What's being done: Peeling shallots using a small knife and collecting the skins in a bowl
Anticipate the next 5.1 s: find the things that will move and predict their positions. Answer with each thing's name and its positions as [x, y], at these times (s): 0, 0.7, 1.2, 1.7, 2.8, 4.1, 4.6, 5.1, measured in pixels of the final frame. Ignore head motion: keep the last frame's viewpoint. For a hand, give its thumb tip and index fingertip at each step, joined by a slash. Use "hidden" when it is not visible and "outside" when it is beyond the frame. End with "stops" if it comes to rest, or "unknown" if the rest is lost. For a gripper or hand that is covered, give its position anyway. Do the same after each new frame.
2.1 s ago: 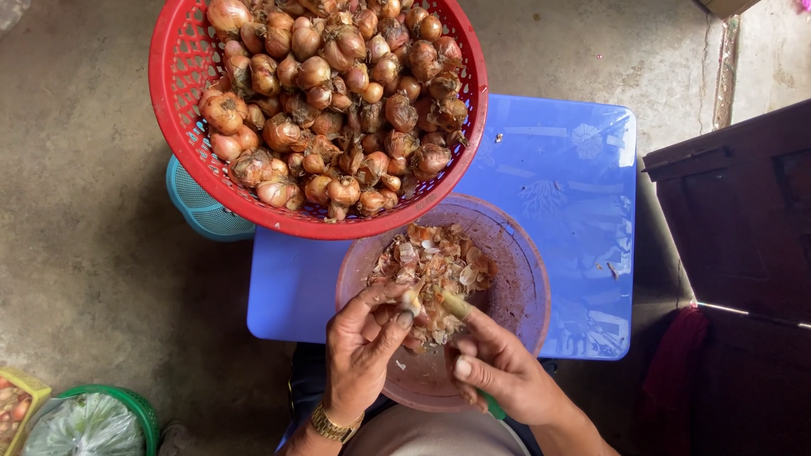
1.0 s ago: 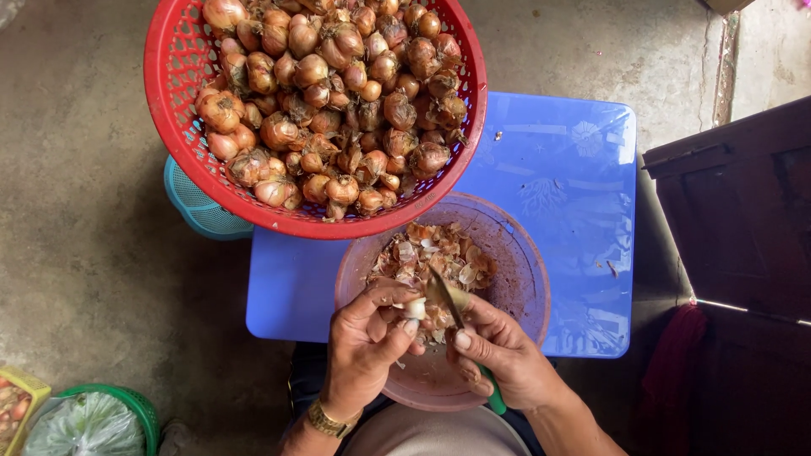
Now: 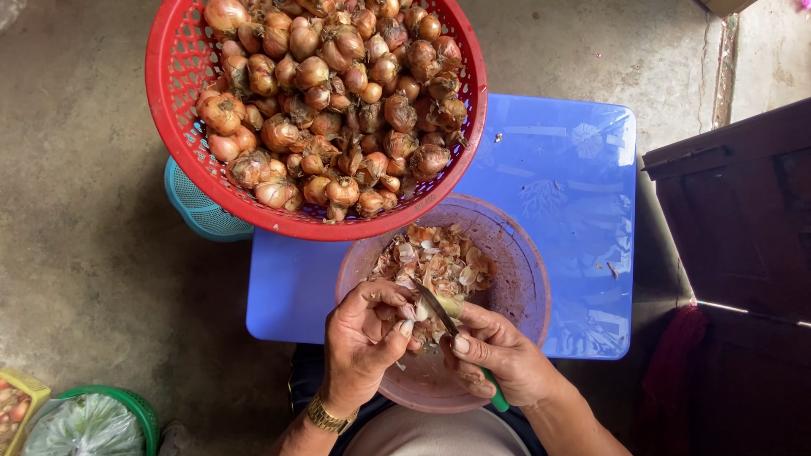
small knife with green handle: [459, 339] [457, 346] [464, 329] [447, 346] [469, 327] [457, 345] [447, 344] [454, 318]
small pale shallot: [418, 310] [412, 309] [398, 302] [430, 318] [394, 328] [385, 332] hidden hidden
small pale shallot: hidden hidden hidden hidden [435, 333] [428, 328] [398, 316] [313, 287]
left hand: [407, 329]/[402, 306] [412, 319]/[408, 301] [391, 307]/[394, 297] [420, 327]/[411, 309] [435, 340]/[436, 318] [430, 335]/[417, 322] [402, 330]/[406, 315] [197, 201]/[202, 194]
right hand: [457, 346]/[428, 300] [449, 352]/[430, 279] [457, 330]/[443, 284] [446, 364]/[426, 300] [446, 342]/[453, 260] [456, 360]/[432, 316] [445, 354]/[423, 310] [448, 314]/[439, 321]

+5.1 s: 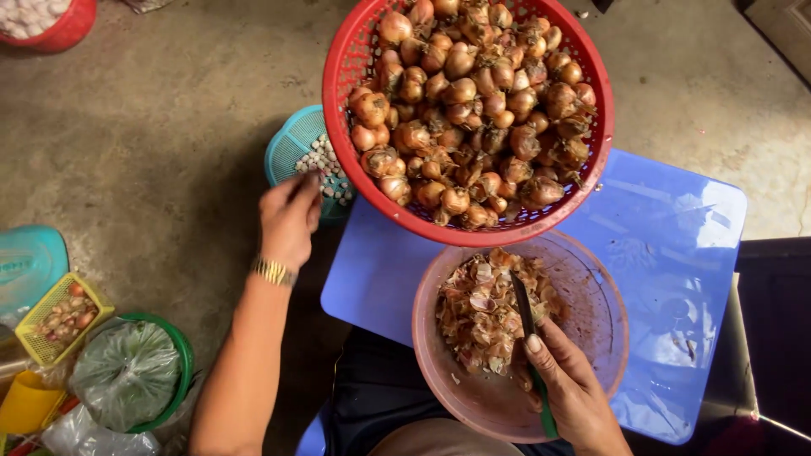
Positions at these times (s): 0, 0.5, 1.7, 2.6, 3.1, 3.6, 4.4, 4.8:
small knife with green handle: [532, 347] [533, 347] [521, 376] [524, 369] [534, 359] [528, 373] [529, 376] [531, 379]
small pale shallot: [410, 279] [345, 236] [490, 341] [496, 333] [500, 334] [499, 333] [502, 335] [505, 336]
left hand: [317, 178]/[320, 173] [349, 250]/[359, 225] [493, 354]/[483, 332] [490, 341]/[486, 325] [495, 347]/[496, 324] [493, 345]/[487, 317] [495, 347]/[492, 327] [502, 351]/[497, 330]
right hand: [527, 342]/[515, 346] [512, 350]/[516, 291] [511, 384]/[499, 331] [521, 379]/[507, 326] [528, 365]/[520, 318] [525, 381]/[500, 329] [527, 386]/[507, 326] [526, 388]/[505, 326]

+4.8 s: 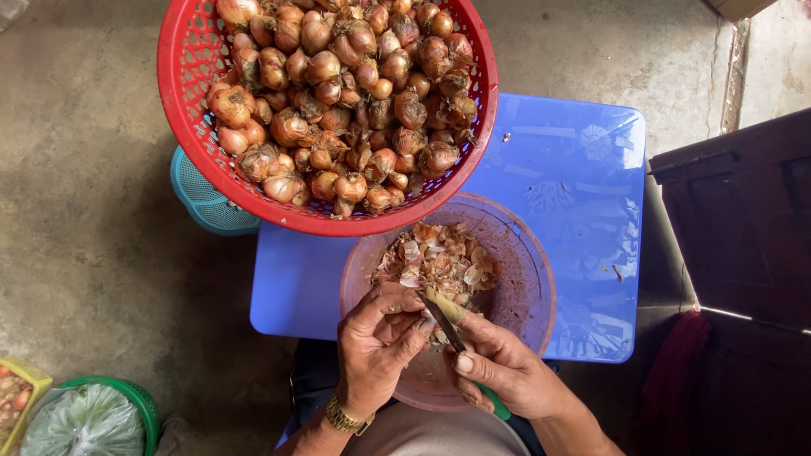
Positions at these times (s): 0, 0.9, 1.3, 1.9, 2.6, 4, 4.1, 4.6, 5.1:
small knife with green handle: [461, 350] [474, 333] [482, 309] [493, 309] [507, 305] [510, 306] [512, 312] [505, 319] [499, 314]
small pale shallot: [426, 315] [394, 333] hidden hidden hidden hidden hidden hidden hidden
small pinkish shallot: hidden hidden [433, 315] [450, 318] [452, 327] [457, 328] [457, 326] [448, 331] [444, 331]
left hand: [423, 332]/[419, 310] [402, 298]/[415, 280] [420, 305]/[447, 286] [438, 329]/[452, 292] [444, 334]/[446, 326] [454, 334]/[447, 316] [450, 336]/[450, 315] [441, 333]/[446, 321] [441, 333]/[444, 316]
right hand: [456, 361]/[431, 302] [461, 339]/[457, 282] [446, 331]/[479, 259] [453, 326]/[476, 257] [463, 325]/[492, 260] [465, 321]/[494, 262] [465, 322]/[481, 301] [461, 333]/[478, 297] [454, 333]/[467, 301]

